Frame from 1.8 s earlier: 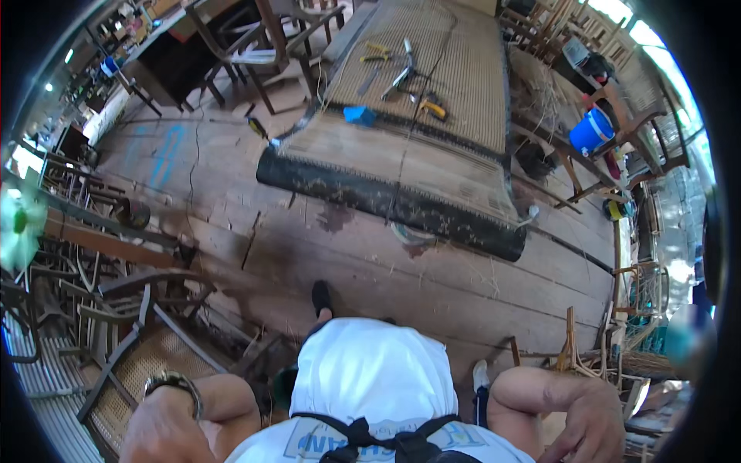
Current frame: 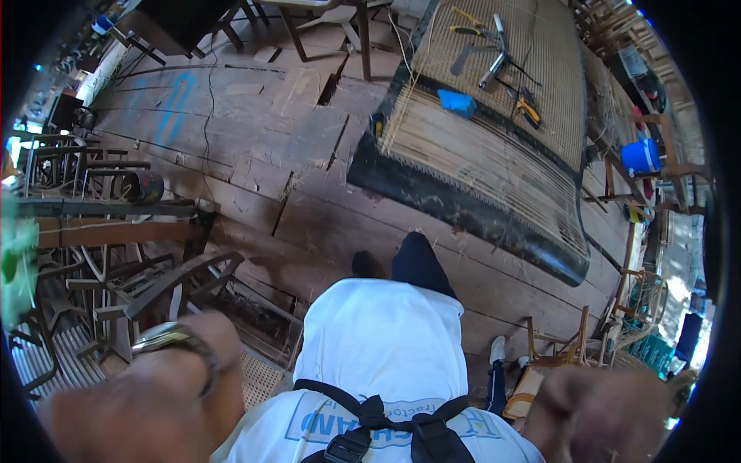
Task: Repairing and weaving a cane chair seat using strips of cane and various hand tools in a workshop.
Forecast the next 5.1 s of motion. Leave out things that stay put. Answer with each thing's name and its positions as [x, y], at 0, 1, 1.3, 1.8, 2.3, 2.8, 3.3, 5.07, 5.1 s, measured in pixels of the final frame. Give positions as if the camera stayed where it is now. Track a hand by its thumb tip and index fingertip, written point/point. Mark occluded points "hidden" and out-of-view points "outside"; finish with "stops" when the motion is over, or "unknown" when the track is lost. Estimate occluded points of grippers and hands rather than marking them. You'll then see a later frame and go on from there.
blue sponge cloth: [456, 103] [456, 103] [456, 103] [456, 103] [451, 110] [437, 112] [415, 91] [425, 134] [424, 124]
long cane strip: [402, 52] [402, 52] [402, 52] [402, 52] [402, 52] [402, 52] [427, 38] [426, 51] [423, 52]

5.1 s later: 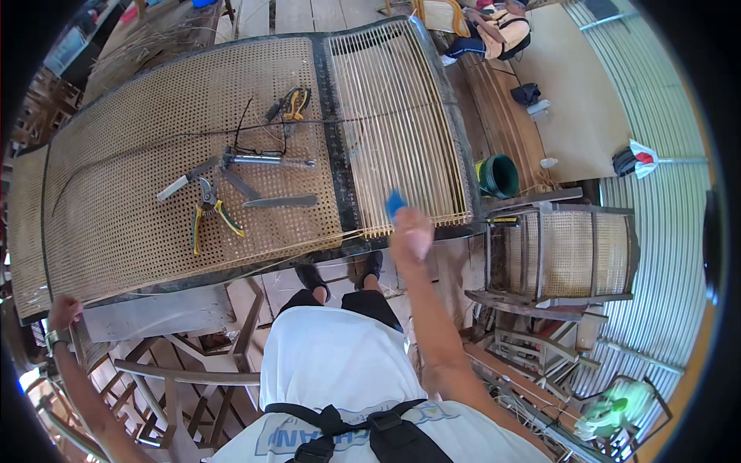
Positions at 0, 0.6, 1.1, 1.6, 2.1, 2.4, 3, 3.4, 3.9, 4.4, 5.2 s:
blue sponge cloth: [395, 205] [298, 173] [317, 186] [372, 216] [386, 183] [285, 188] [294, 178] stops
long cane strip: [214, 269] [194, 254] [201, 265] [219, 277] [223, 278] [225, 277] [236, 255] [213, 271] [239, 269] [243, 275] [308, 254]
left hand: [78, 306]/[78, 312] [127, 219]/[117, 198] [348, 252]/[336, 234] [333, 244]/[329, 237] [339, 233]/[332, 233] [335, 231]/[333, 226] [106, 291]/[103, 297] [68, 272]/[56, 265] [335, 233]/[330, 231] [338, 231]/[336, 231] [368, 293]/[369, 283]
right hand: [402, 215]/[401, 219] [313, 168]/[315, 169] [315, 189]/[330, 181] [364, 220]/[378, 211] [381, 190]/[395, 183] [320, 192]/[326, 177] [374, 226]/[375, 224] [368, 239]/[369, 237] [369, 230]/[369, 226] [359, 216]/[359, 211] [349, 246]/[358, 247]

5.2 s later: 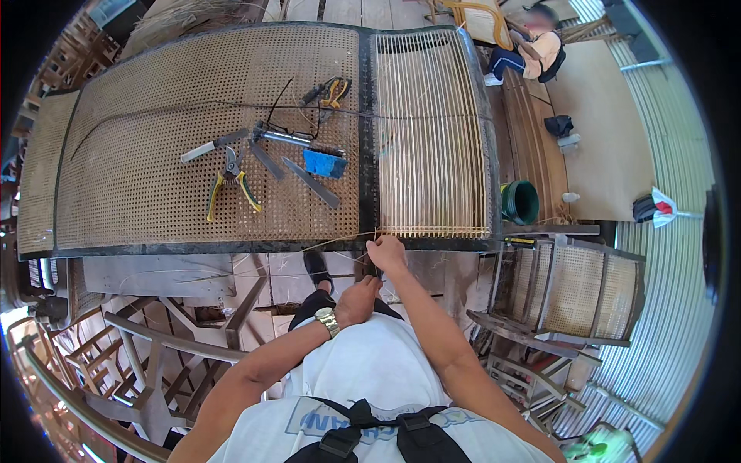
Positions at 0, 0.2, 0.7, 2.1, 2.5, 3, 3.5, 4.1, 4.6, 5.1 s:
long cane strip: [324, 243] [323, 243] [385, 277] [644, 161] [523, 222] [524, 194] [452, 151] [434, 183] [425, 178] [389, 181]
left hand: [376, 294]/[379, 283] [371, 291]/[372, 271] [346, 279]/[339, 285] [500, 222]/[533, 116] [562, 225]/[557, 134] [543, 210]/[515, 135] [88, 159]/[83, 165] [396, 158]/[376, 122] [227, 188]/[221, 197] [196, 238]/[195, 240]
right hand: [366, 244]/[375, 247] [377, 239]/[380, 240] [427, 243]/[423, 253] unknown

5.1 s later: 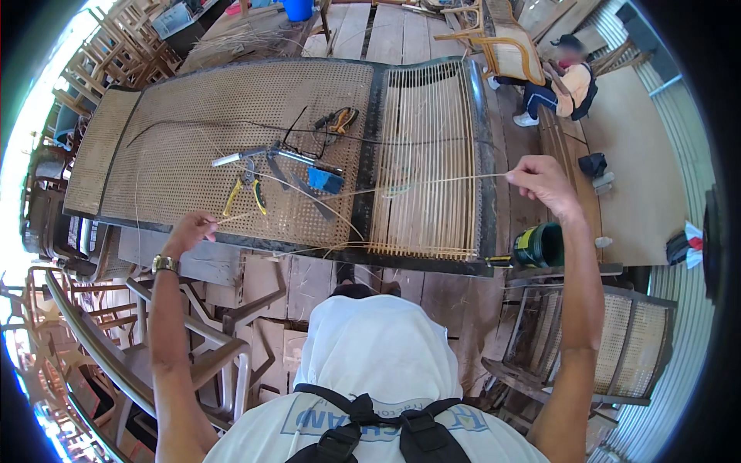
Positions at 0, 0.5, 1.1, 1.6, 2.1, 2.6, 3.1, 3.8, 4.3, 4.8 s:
blue sponge cloth: [325, 181] [325, 181] [325, 181] [325, 181] [325, 181] [325, 181] [323, 180] [363, 236] [406, 167] [669, 239]
long cane strip: [365, 191] [325, 70] [321, 150] [349, 123] [384, 154] [274, 152] [171, 112] [235, 119] [296, 130] [460, 166]
left hand: [211, 225]/[211, 226] [288, 187]/[290, 196] [331, 216]/[328, 229] [257, 230]/[253, 240] [282, 226]/[281, 234] [323, 198]/[328, 202] [262, 179]/[258, 189] [337, 153]/[343, 147] [382, 144]/[374, 133] [341, 150]/[343, 164]
right hand: [510, 176]/[516, 184] [442, 166]/[448, 167] [387, 176]/[385, 183] [492, 146]/[490, 151] [582, 148]/[580, 145] [418, 185]/[415, 183] [339, 199]/[331, 177] [361, 247]/[368, 222] [403, 156]/[407, 162] [670, 234]/[663, 217]

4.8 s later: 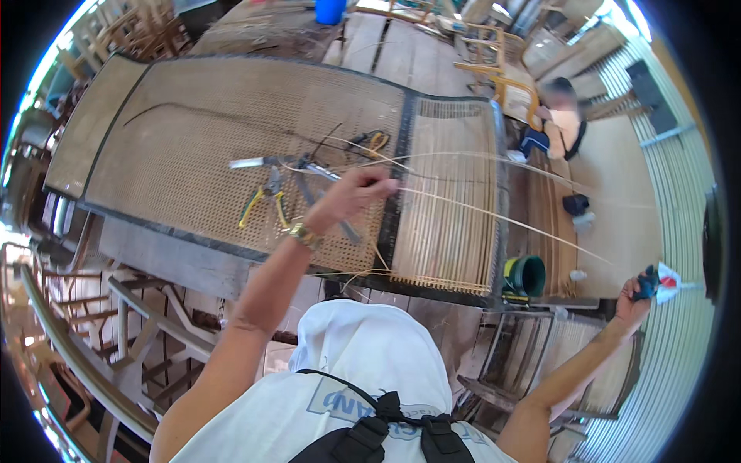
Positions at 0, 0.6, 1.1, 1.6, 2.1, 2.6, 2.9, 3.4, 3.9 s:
blue sponge cloth: [646, 284] [472, 241] [534, 256] [482, 240] [583, 228] [395, 217] stops
long cane strip: [492, 214] [471, 248] [495, 255] [473, 248] [212, 177] [212, 164] [235, 99] stops
white-handled knife: [262, 161] [262, 161] [262, 161] [262, 161] [262, 161] [262, 161] [274, 157] [272, 155] [246, 156]
left hand: [397, 186]/[392, 198] [453, 250]/[445, 241] [229, 184]/[224, 177] [428, 253]/[425, 256] [64, 235]/[68, 237] [168, 164]/[150, 157] [271, 158]/[269, 149] [256, 165]/[272, 154] [301, 161]/[308, 146]
right hand: [648, 280]/[643, 266] [494, 231]/[478, 224] [553, 255]/[544, 254] [498, 228]/[487, 228] [596, 225]/[587, 224] [392, 243]/[396, 217] [405, 242]/[417, 223] [402, 257]/[408, 249] [393, 240]/[398, 233]

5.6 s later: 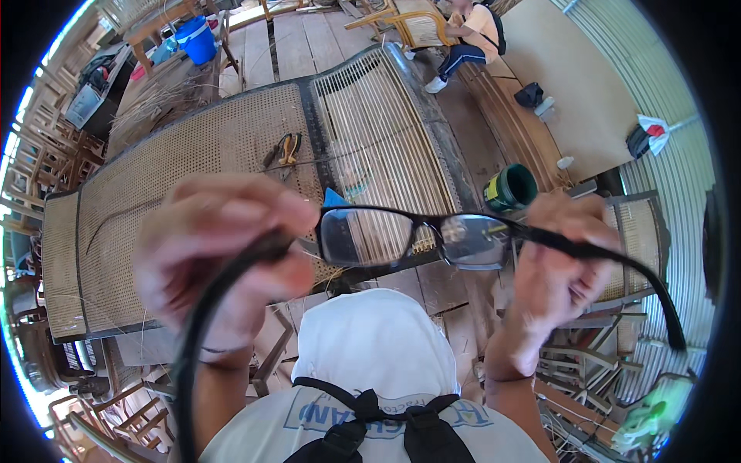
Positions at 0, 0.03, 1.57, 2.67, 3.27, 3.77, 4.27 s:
yellow and black screwdriver: [494, 231] [494, 231] [494, 231] [494, 231] [494, 231] [496, 226] [521, 201]
left hand: [295, 285]/[259, 210] [280, 345]/[234, 253] unknown
right hand: [538, 259]/[559, 227] [563, 290]/[587, 247] outside/[645, 430] [471, 293]/[474, 292] [459, 273]/[468, 263] [484, 214]/[480, 225] [520, 180]/[503, 202]

